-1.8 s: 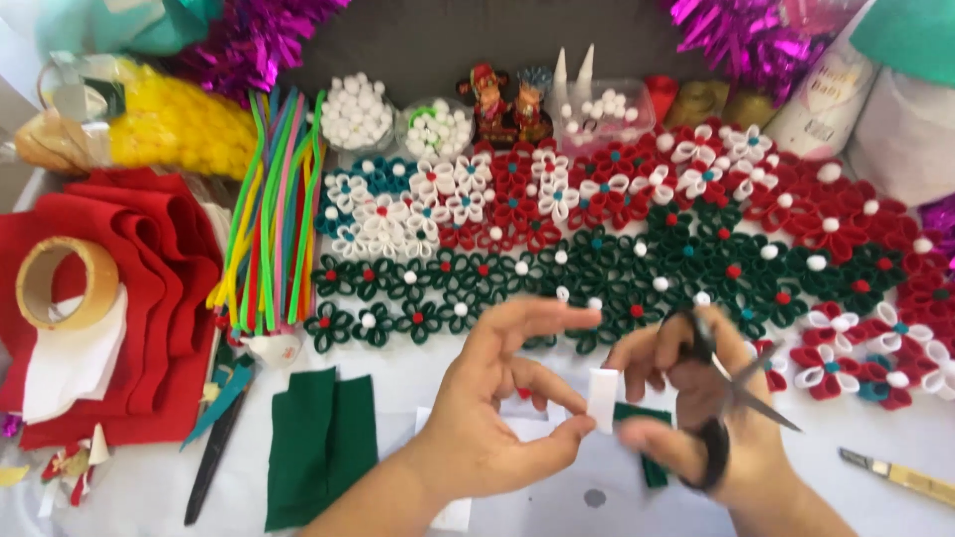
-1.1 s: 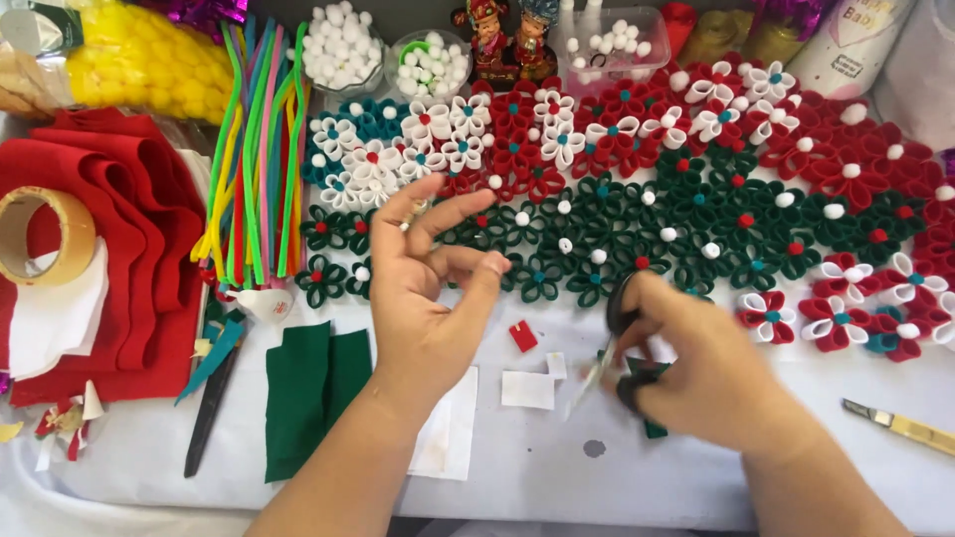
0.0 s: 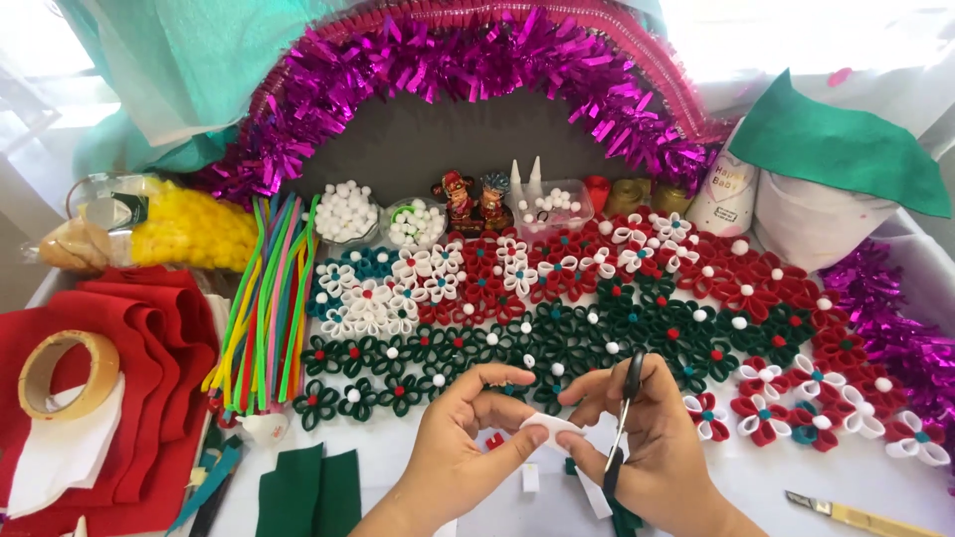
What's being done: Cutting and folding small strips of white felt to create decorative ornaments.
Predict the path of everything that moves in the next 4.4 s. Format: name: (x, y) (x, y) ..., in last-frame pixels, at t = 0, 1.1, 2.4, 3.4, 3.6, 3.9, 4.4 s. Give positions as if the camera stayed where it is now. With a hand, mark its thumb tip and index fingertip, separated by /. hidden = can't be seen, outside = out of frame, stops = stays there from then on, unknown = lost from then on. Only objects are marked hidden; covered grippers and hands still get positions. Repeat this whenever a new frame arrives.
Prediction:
folded white felt piece: (551, 430) (534, 425) (524, 419) (541, 419) (539, 418) (534, 421) (530, 414)
left hand: (547, 427)/(532, 380) (541, 418)/(525, 377) (531, 415)/(505, 355) (545, 432)/(550, 422) (544, 431)/(548, 422) (537, 425)/(544, 407) (540, 427)/(545, 416)
right hand: (563, 442)/(612, 403) (557, 445)/(588, 381) (559, 453)/(614, 412) (559, 446)/(604, 402) (557, 449)/(605, 404) (560, 446)/(597, 403) (553, 451)/(603, 413)

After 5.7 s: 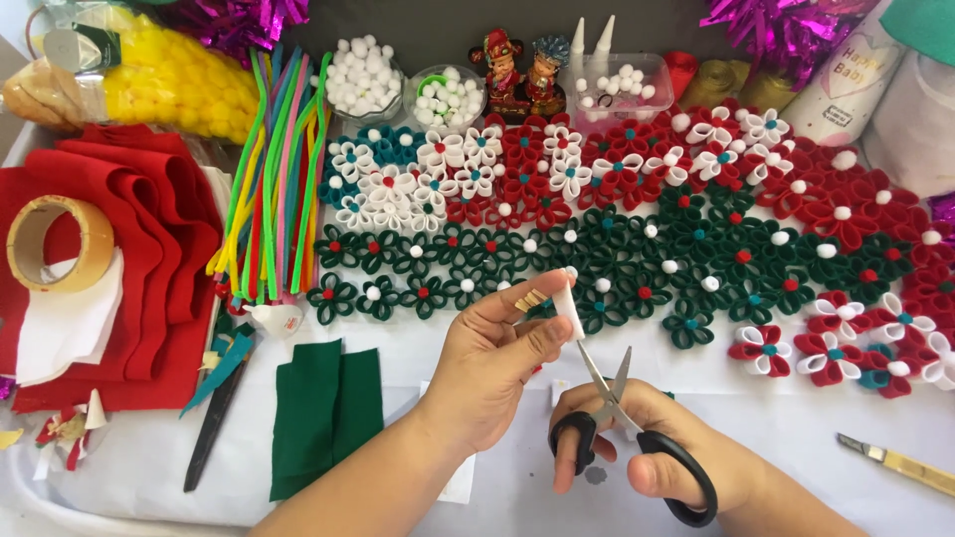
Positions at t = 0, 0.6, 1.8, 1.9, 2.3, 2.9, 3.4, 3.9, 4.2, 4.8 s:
black-handled scissors: (615, 410) (624, 407) (618, 409) (625, 412) (622, 410) (697, 347) (619, 365) (699, 344) (815, 434) (760, 456)
folded white felt piece: (567, 306) (578, 323) (589, 349) (598, 355) (593, 355) (613, 388) (620, 395) (627, 410) stops
left hand: (565, 328)/(563, 280) (577, 348)/(573, 299) (591, 378)/(587, 339) (598, 387)/(593, 350) (597, 389)/(591, 351) (616, 417)/(582, 325) (504, 279)/(451, 223) (519, 284)/(492, 237) (524, 291)/(498, 244) outside/(429, 393)
right hand: (641, 466)/(562, 487) (650, 463)/(556, 448) (627, 461)/(604, 487) (644, 470)/(603, 486) (629, 464)/(616, 486) (615, 374)/(681, 329) (617, 380)/(639, 351) (640, 405)/(681, 274) (737, 486)/(770, 321) (790, 490)/(798, 423)

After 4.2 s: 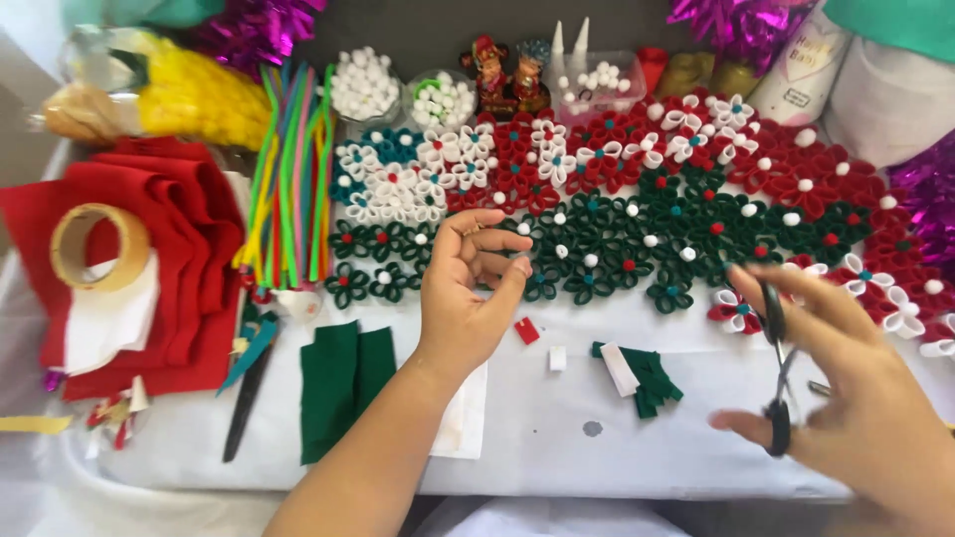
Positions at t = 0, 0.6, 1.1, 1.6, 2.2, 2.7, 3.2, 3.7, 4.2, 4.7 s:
black-handled scissors: (780, 370) (746, 411) (771, 403) stops
small green felt strip: hidden hidden hidden hidden (662, 388) (706, 357) (614, 271) (595, 288) stops
left hand: (523, 262)/(498, 222) (440, 482)/(449, 333) outside outside outside/(559, 433) (607, 364)/(588, 253) (594, 295)/(564, 208) (593, 289)/(562, 219) stops
right hand: (717, 422)/(736, 275) (771, 434)/(776, 375) outside outside (674, 406)/(683, 357) (722, 369)/(785, 306) (604, 284)/(654, 214) (614, 294)/(644, 234) (613, 296)/(665, 232) (614, 301)/(678, 237)

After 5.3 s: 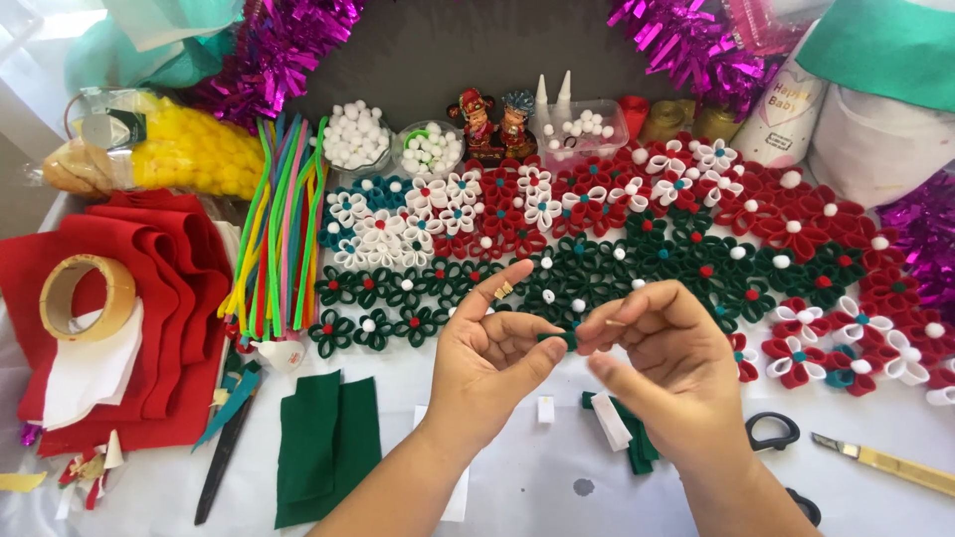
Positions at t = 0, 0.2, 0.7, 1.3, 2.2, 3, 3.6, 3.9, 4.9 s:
small green felt strip: (558, 340) (565, 342) (558, 344) (565, 350) (563, 347) (564, 355) (564, 375) (571, 396) (555, 350)
left hand: (562, 345)/(528, 266) (569, 350)/(537, 268) (565, 349)/(540, 279) (572, 356)/(546, 285) (572, 356)/(542, 288) (575, 362)/(538, 282) (579, 383)/(553, 284) (573, 404)/(570, 292) (544, 344)/(536, 286)
right hand: (593, 357)/(619, 328) (586, 357)/(634, 321) (593, 359)/(592, 354) (586, 352)/(591, 353) (584, 357)/(635, 330) (590, 366)/(655, 334) (591, 376)/(641, 329) (588, 396)/(610, 331) (608, 365)/(593, 348)

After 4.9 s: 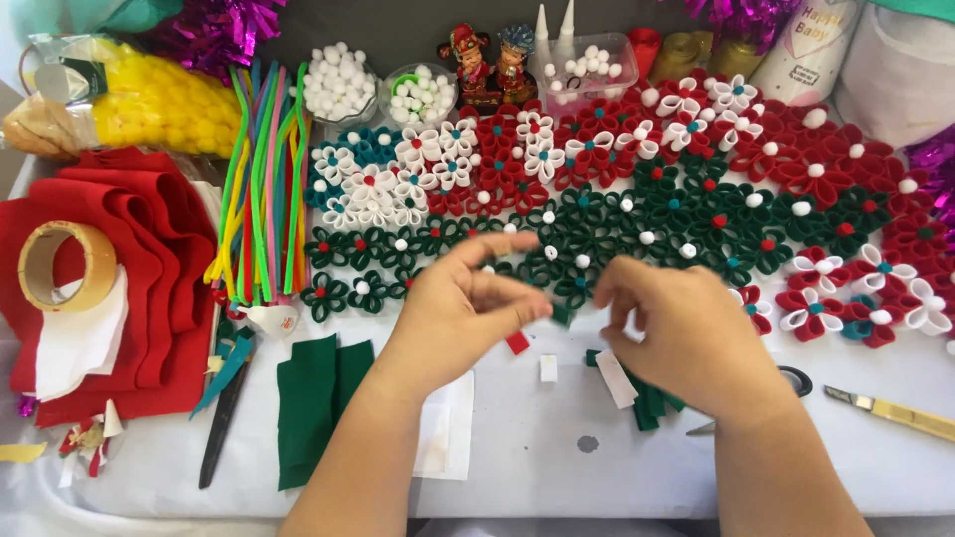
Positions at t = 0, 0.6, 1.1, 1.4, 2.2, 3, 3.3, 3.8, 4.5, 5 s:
white felt strip: (618, 382) (618, 382) (618, 382) (618, 382) (618, 382) (618, 382) (618, 382) (618, 382) (618, 382) (582, 361)
folded white felt piece: (616, 377) (616, 377) (616, 377) (616, 377) (616, 377) (616, 377) (616, 377) (616, 377) (616, 377) (586, 357)
small green felt strip: (561, 313) (547, 327) (536, 337) stops
left hand: (549, 307)/(540, 245) (555, 404)/(594, 275) (546, 414)/(601, 300) (566, 347)/(578, 255) (553, 309)/(537, 215) (545, 354)/(598, 276) (545, 366)/(605, 301) (547, 375)/(606, 297) (478, 249)/(435, 181) (566, 348)/(538, 218)
right hand: (616, 327)/(601, 310) (589, 299)/(594, 282) (588, 308)/(587, 307) (598, 306)/(602, 307) (589, 315)/(588, 310) (610, 297)/(654, 251) (591, 305)/(622, 260) (585, 300)/(633, 254) (618, 360)/(582, 303) (598, 333)/(603, 272)

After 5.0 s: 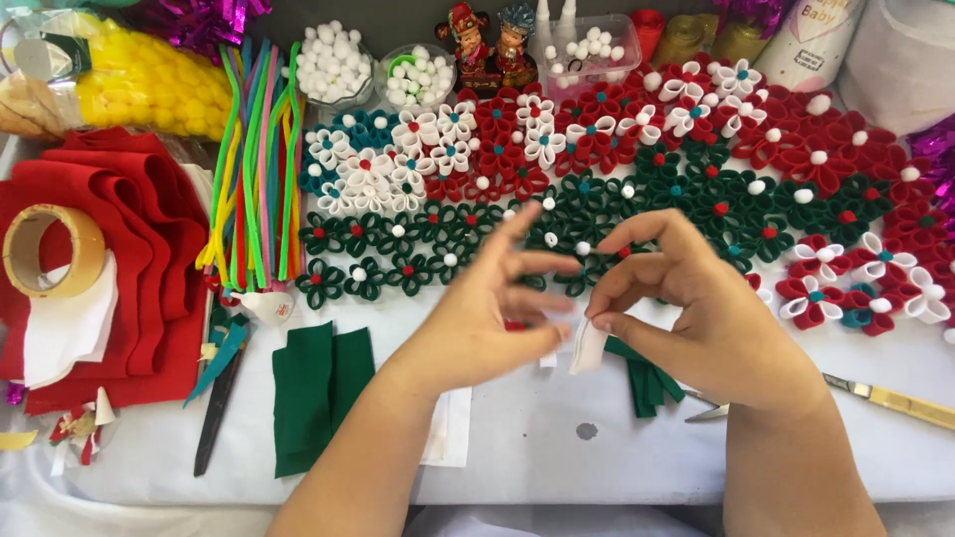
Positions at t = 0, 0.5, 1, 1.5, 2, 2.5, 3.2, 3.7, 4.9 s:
white felt strip: (586, 346) (594, 385) stops
folded white felt piece: (589, 343) (604, 352) (597, 357) (597, 357) (608, 354) (618, 352) (603, 316) (584, 287) (588, 294)
left hand: (567, 335)/(539, 203) (566, 348)/(559, 221) (471, 226)/(398, 151) (358, 211)/(290, 171) (424, 218)/(374, 173) (596, 355)/(567, 220) (609, 342)/(548, 195) (585, 315)/(522, 181) (596, 307)/(519, 178)
right hand: (600, 319)/(607, 257) (607, 322)/(616, 257) (620, 279)/(633, 217) (582, 329)/(577, 268) (599, 346)/(566, 277) (613, 334)/(602, 265) (600, 290)/(669, 210) (595, 295)/(674, 209) (602, 293)/(673, 233)

